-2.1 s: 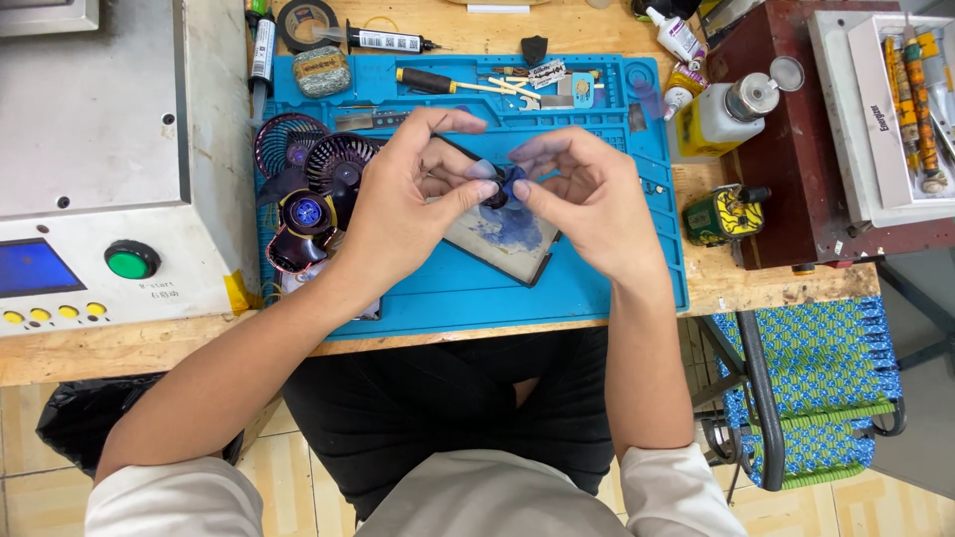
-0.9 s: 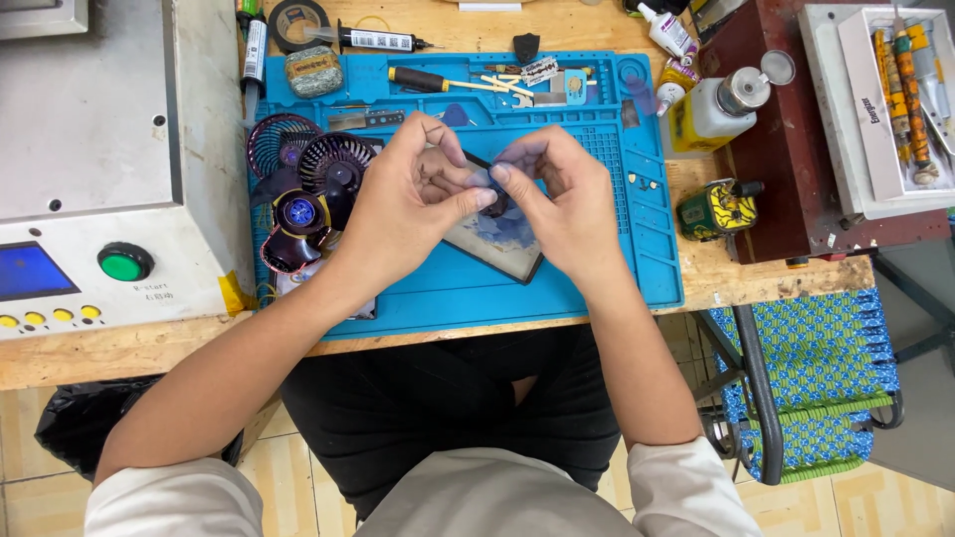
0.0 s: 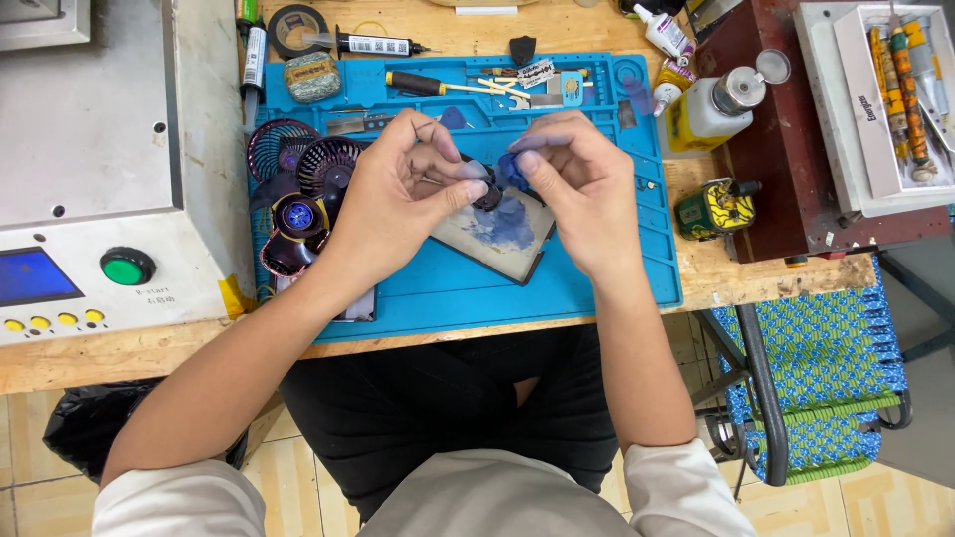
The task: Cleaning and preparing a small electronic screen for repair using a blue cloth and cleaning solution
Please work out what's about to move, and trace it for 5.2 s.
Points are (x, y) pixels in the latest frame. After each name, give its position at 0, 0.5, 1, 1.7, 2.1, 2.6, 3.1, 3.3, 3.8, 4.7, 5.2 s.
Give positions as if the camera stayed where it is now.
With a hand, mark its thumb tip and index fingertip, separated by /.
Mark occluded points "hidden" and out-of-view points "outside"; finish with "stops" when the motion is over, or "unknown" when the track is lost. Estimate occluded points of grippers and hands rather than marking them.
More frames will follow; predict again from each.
small translucent blue fan blade: (483, 188) (480, 193) (484, 200) (480, 185) (485, 180) (487, 175) (495, 184) (508, 206) (488, 194) (485, 190) (494, 193)
dark blue cloth: (515, 169) (498, 178) (499, 175) (511, 169) (525, 175) (508, 179) (506, 182) (516, 200) (521, 197) (545, 155) (524, 194)
left hand: (482, 188)/(452, 160) (474, 185)/(442, 172) (482, 190)/(445, 183) (481, 183)/(440, 168) (481, 175)/(436, 158) (482, 179)/(447, 202) (487, 189)/(459, 220) (500, 200)/(474, 228) (473, 182)/(428, 168) (484, 195)/(444, 185) (487, 197)/(476, 187)
right hand: (521, 154)/(517, 148) (494, 189)/(498, 162) (495, 183)/(506, 154) (515, 165)/(521, 143) (529, 170)/(529, 158) (508, 181)/(521, 167) (502, 180)/(515, 169) (496, 185)/(507, 176) (525, 189)/(535, 176) (544, 158)/(547, 146) (520, 197)/(526, 179)

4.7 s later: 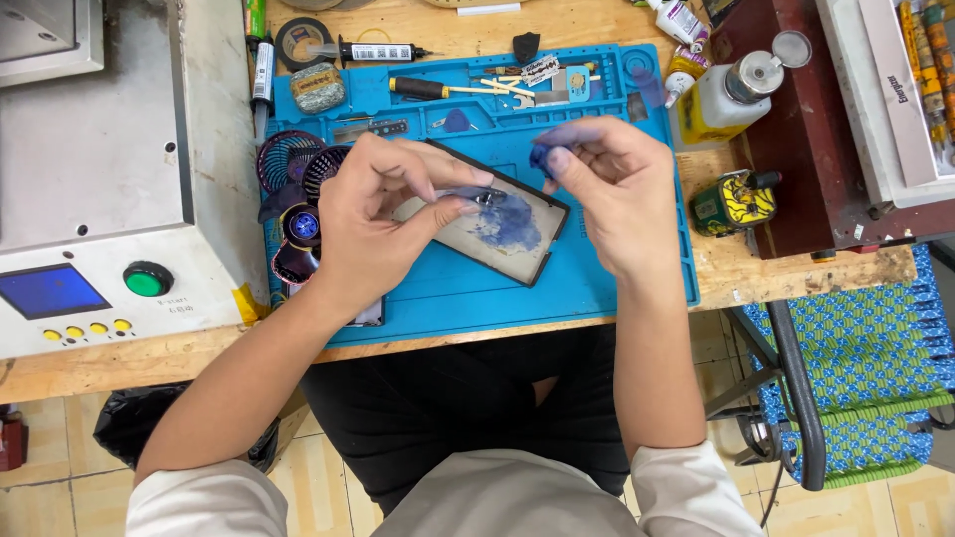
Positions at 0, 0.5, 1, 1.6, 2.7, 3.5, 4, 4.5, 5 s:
small translucent blue fan blade: (479, 197) (489, 199) (499, 200) (484, 200) (470, 202) (479, 228) (485, 235) stops
dark blue cloth: (543, 158) (523, 198) (527, 197) (514, 201) (494, 202) (496, 215) (506, 217) (502, 212) (507, 219)
left hand: (479, 202)/(437, 194) (483, 203)/(469, 195) (492, 203)/(489, 202) (488, 200)/(484, 168) (465, 210)/(486, 215) (485, 230)/(441, 178) (493, 250)/(448, 182) (490, 253)/(456, 180) (490, 249)/(469, 178)
right hand: (543, 161)/(545, 148) (520, 201)/(525, 183) (517, 200)/(529, 186) (516, 200)/(523, 184) (477, 204)/(482, 190) (491, 213)/(487, 203) (494, 216)/(491, 214) (491, 218)/(488, 209) (504, 217)/(500, 209)

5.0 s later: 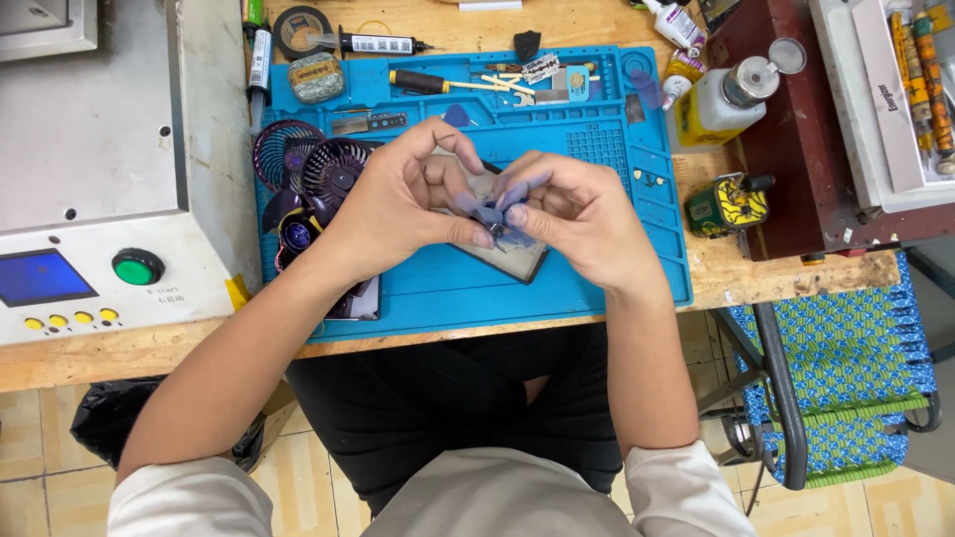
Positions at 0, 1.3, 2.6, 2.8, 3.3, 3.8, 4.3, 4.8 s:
small translucent blue fan blade: (489, 222) (479, 179) (483, 173) (470, 163) (480, 174) (483, 191) (478, 189) (472, 180)
dark blue cloth: (510, 212) (495, 179) (499, 174) (494, 172) (499, 183) (503, 185) (498, 194) (493, 191)
left hand: (492, 242)/(474, 170) (501, 229)/(475, 153) (491, 213)/(474, 150) (487, 208)/(463, 141) (483, 194)/(478, 157) (494, 214)/(477, 162) (474, 181)/(479, 154) (474, 175)/(463, 145)
right hand: (509, 209)/(504, 202) (496, 179)/(498, 167) (493, 173)/(491, 166) (493, 173)/(485, 157) (496, 179)/(492, 180) (499, 182)/(492, 188) (486, 194)/(487, 192) (483, 193)/(485, 180)

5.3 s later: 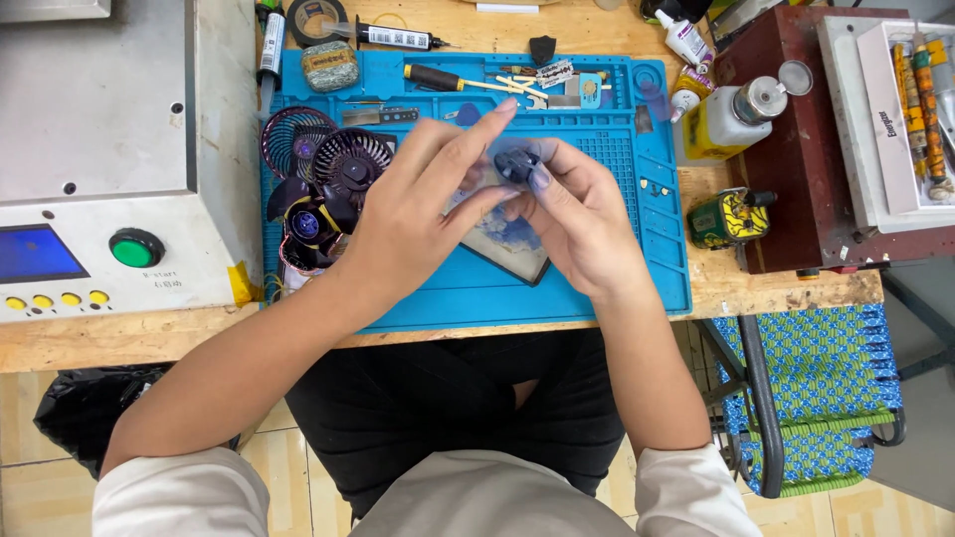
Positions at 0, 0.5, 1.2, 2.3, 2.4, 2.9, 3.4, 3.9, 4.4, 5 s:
small translucent blue fan blade: (513, 166) (510, 173) (499, 174) (521, 169) (521, 174) (514, 178) (507, 180) (515, 183) (509, 207) (500, 204)
dark blue cloth: (530, 173) (525, 173) (522, 188) (537, 166) (537, 168) (531, 179) (525, 185) (532, 178) (527, 206) (520, 198)
left hand: (506, 185)/(507, 115) (501, 179)/(513, 151) (497, 177)/(499, 140) (520, 196)/(530, 150) (517, 193)/(527, 157) (515, 212)/(512, 146) (503, 201)/(517, 129) (525, 222)/(516, 153) (515, 246)/(521, 177) (498, 236)/(515, 172)
right hand: (536, 172)/(507, 149) (527, 175)/(516, 166) (516, 182)/(512, 172) (542, 167)/(525, 164) (539, 167)/(521, 167) (533, 185)/(523, 181) (528, 188)/(520, 182) (538, 177)/(522, 177) (533, 201)/(518, 197) (536, 198)/(513, 197)

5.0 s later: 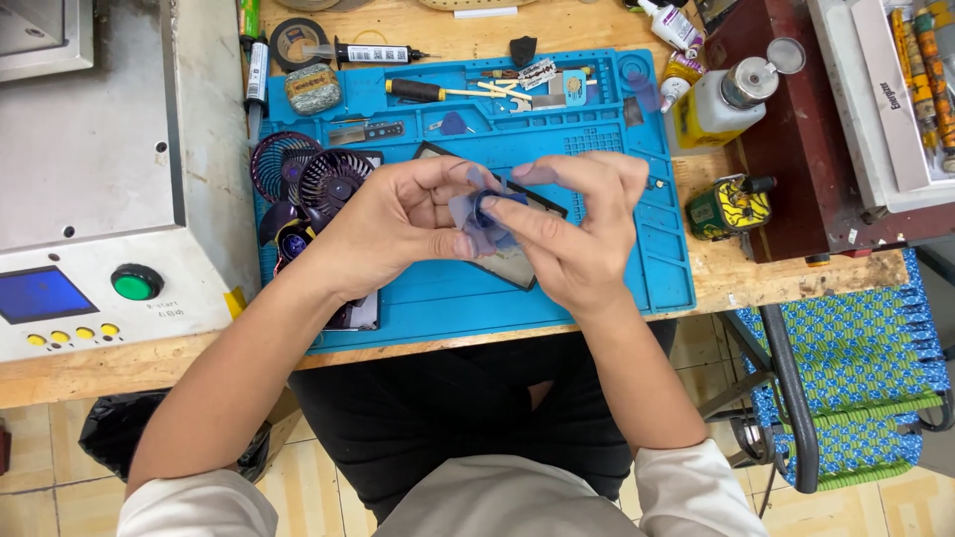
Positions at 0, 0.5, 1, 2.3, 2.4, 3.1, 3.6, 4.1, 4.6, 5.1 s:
small translucent blue fan blade: (477, 213) (470, 203) (467, 199) (482, 209) (482, 211) (471, 186) (474, 189) (474, 186) (483, 200) (502, 205)
dark blue cloth: (491, 207) (484, 205) (593, 177) (576, 166) (572, 167) (553, 166) (540, 173) (551, 176) (535, 185) (520, 185)
left hand: (477, 246)/(491, 179) (480, 240)/(485, 175) (475, 233)/(467, 167) (476, 233)/(475, 182) (477, 235)/(476, 183) (476, 218)/(467, 154) (477, 218)/(469, 154) (478, 222)/(470, 155) (484, 224)/(483, 158) (501, 241)/(497, 167)
right hand: (506, 206)/(485, 207) (497, 215)/(484, 206) (622, 156)/(611, 157) (583, 155)/(580, 132) (582, 152)/(584, 132) (568, 159)/(572, 144) (555, 178)/(557, 159) (580, 168)/(562, 164) (524, 194)/(548, 163) (512, 193)/(541, 172)

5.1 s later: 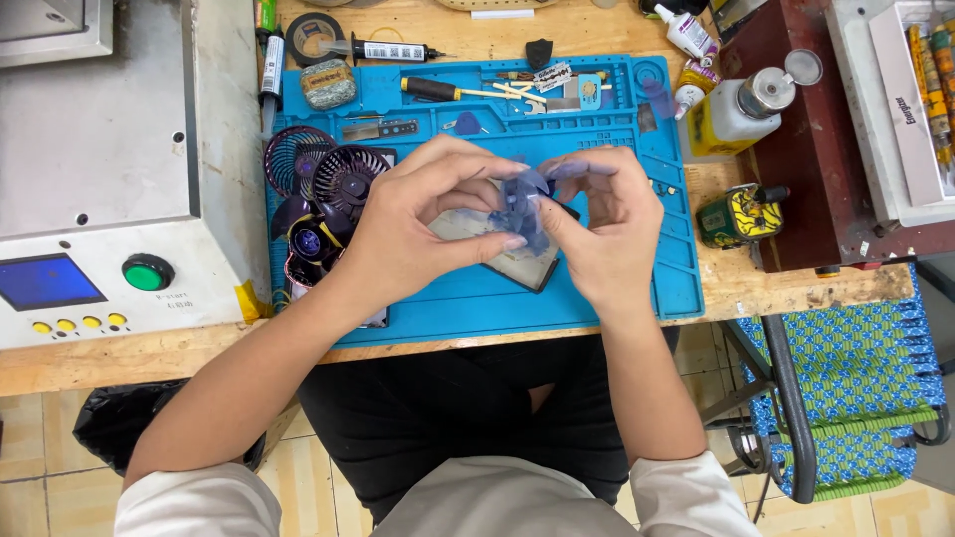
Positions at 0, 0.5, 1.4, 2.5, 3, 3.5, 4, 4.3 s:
small translucent blue fan blade: (521, 206) (501, 185) (486, 196) (478, 228) (480, 232) (488, 195) stops
dark blue cloth: (537, 186) (575, 164) (507, 212) (498, 208) (491, 210) (538, 162) (521, 196) (504, 200)
left hand: (518, 242)/(517, 167) (510, 219)/(504, 155) (495, 226)/(486, 169) (487, 245)/(467, 218) (493, 248)/(477, 217) (473, 215)/(512, 177) (486, 218)/(483, 193) (484, 212)/(484, 190)
right hand: (529, 194)/(558, 174) (575, 175)/(616, 149) (507, 203)/(505, 206) (478, 213)/(484, 224) (483, 216)/(484, 219) (556, 162)/(560, 156) (512, 190)/(516, 189) (490, 200)/(495, 195)

